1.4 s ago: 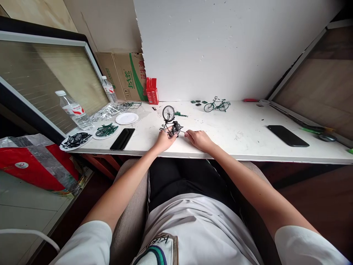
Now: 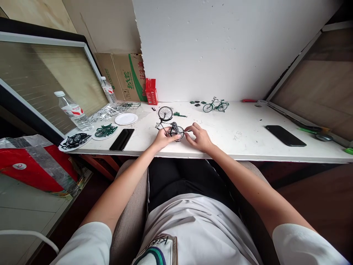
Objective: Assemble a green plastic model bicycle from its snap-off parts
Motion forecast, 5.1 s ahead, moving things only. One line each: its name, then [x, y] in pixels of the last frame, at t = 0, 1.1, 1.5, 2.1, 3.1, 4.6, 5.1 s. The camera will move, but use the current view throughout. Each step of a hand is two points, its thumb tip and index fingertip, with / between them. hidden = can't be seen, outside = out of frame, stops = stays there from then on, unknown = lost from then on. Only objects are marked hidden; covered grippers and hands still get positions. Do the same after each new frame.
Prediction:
black model bicycle: [169, 125] [169, 125] [168, 125] [175, 127] [177, 124] [177, 128] [177, 128]
small thin metal tool: [186, 132] [186, 136] [186, 138] [185, 140] hidden hidden hidden
left hand: [182, 136]/[179, 131] [181, 135]/[178, 131] [180, 132]/[177, 130] [181, 134]/[181, 131] [167, 123]/[167, 126] [133, 138]/[128, 133] [130, 129]/[124, 131]
right hand: [186, 133]/[185, 132] [187, 139]/[184, 137] [188, 132]/[183, 129] [181, 138]/[181, 131] [192, 124]/[193, 132] [191, 124]/[197, 132] [191, 124]/[196, 132]

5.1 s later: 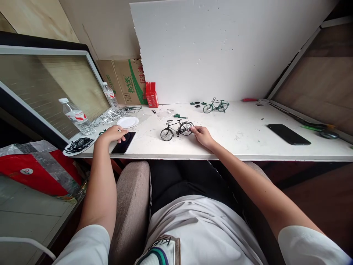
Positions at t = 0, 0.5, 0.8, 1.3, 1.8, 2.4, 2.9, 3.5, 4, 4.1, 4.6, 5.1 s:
left hand: [131, 133]/[125, 134] [129, 129]/[126, 130] [128, 128]/[125, 128] [155, 124]/[153, 123] [177, 134]/[175, 132] [176, 132]/[174, 132] [177, 133]/[175, 134] [176, 131]/[173, 131] [172, 133]/[169, 133] [173, 133]/[169, 133] [175, 133]/[171, 133] [180, 137]/[179, 135]
right hand: [191, 126]/[196, 134] [190, 126]/[194, 134] [190, 126]/[194, 135] [191, 126]/[196, 134] [191, 127]/[195, 135] [192, 126]/[188, 133] [195, 123]/[196, 135] [189, 128]/[187, 132] [186, 136]/[186, 137] [186, 136]/[187, 138] [192, 128]/[187, 128] [186, 134]/[187, 132]

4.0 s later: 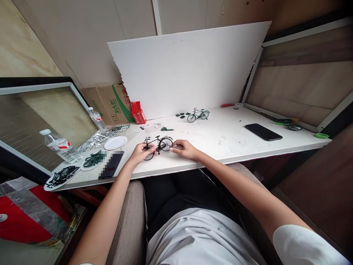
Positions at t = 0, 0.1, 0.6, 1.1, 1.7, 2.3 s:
black model bicycle: [158, 146] [158, 146] [160, 147] [167, 148] [195, 125] [202, 120]
left hand: [157, 148]/[155, 148] [157, 148]/[155, 149] [159, 148]/[157, 148] [165, 151]/[165, 149] [157, 144]/[159, 144] [155, 144]/[160, 147]
right hand: [170, 149]/[172, 150] [170, 149]/[173, 151] [175, 140]/[172, 141] [171, 147]/[172, 144] [204, 121]/[203, 123] [208, 117]/[209, 118]

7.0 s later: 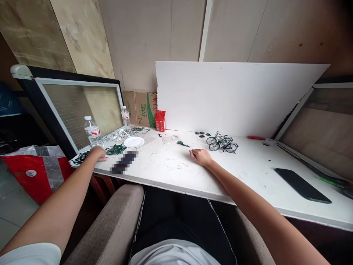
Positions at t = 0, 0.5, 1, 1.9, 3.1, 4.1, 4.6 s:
white paper plate: [115, 151] [115, 151] [115, 151] [115, 151] [115, 167] [123, 166] [126, 167]
pile of green plastic bicycle parts: [116, 149] [116, 149] [116, 149] [116, 149] [117, 165] [124, 165] [127, 166]
right hand: [190, 152]/[194, 157] [193, 149]/[196, 156] [193, 148]/[197, 156] [199, 146]/[202, 156] stops

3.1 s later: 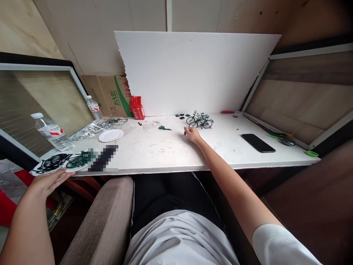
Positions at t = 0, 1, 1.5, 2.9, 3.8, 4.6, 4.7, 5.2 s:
white paper plate: [79, 161] [84, 158] [84, 158] [149, 145] [164, 144] [161, 145] stops
pile of green plastic bicycle parts: [81, 159] [85, 157] [85, 156] [148, 143] [164, 142] stops
small thin metal tool: hidden hidden hidden [191, 133] [181, 134] [176, 135] [175, 135] [172, 136]
left hand: [68, 170]/[67, 169] [69, 171]/[69, 167] [71, 168]/[71, 164] [133, 148]/[132, 145] [154, 144]/[152, 143] [152, 143]/[151, 145] [151, 144]/[151, 145] [147, 141]/[148, 142]
right hand: [184, 126]/[185, 136] [183, 127]/[185, 137] [182, 127]/[185, 137] [187, 134]/[188, 133] [179, 136]/[179, 140] [171, 135]/[174, 141] [166, 138]/[171, 145] [172, 135]/[174, 141]

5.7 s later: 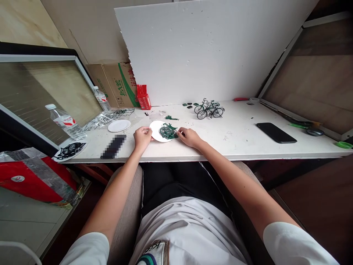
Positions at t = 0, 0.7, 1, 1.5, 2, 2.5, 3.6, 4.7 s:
white paper plate: [162, 131] [156, 127] [153, 124] [128, 116] [121, 125] stops
small thin metal tool: [179, 132] [180, 133] [179, 134] [179, 134] [180, 134] [186, 129] hidden hidden
left hand: [152, 129]/[151, 129] [148, 126]/[148, 125] [147, 125]/[147, 123] [119, 121]/[118, 121] [114, 122]/[111, 120] [165, 134]/[166, 131] [166, 137]/[168, 129] [161, 133]/[163, 131]
right hand: [177, 132]/[178, 134] [176, 134]/[178, 136] [177, 134]/[178, 135] [177, 135]/[179, 135] [177, 134]/[179, 134] [187, 130]/[188, 132] [180, 131]/[174, 132] [174, 139]/[170, 135]

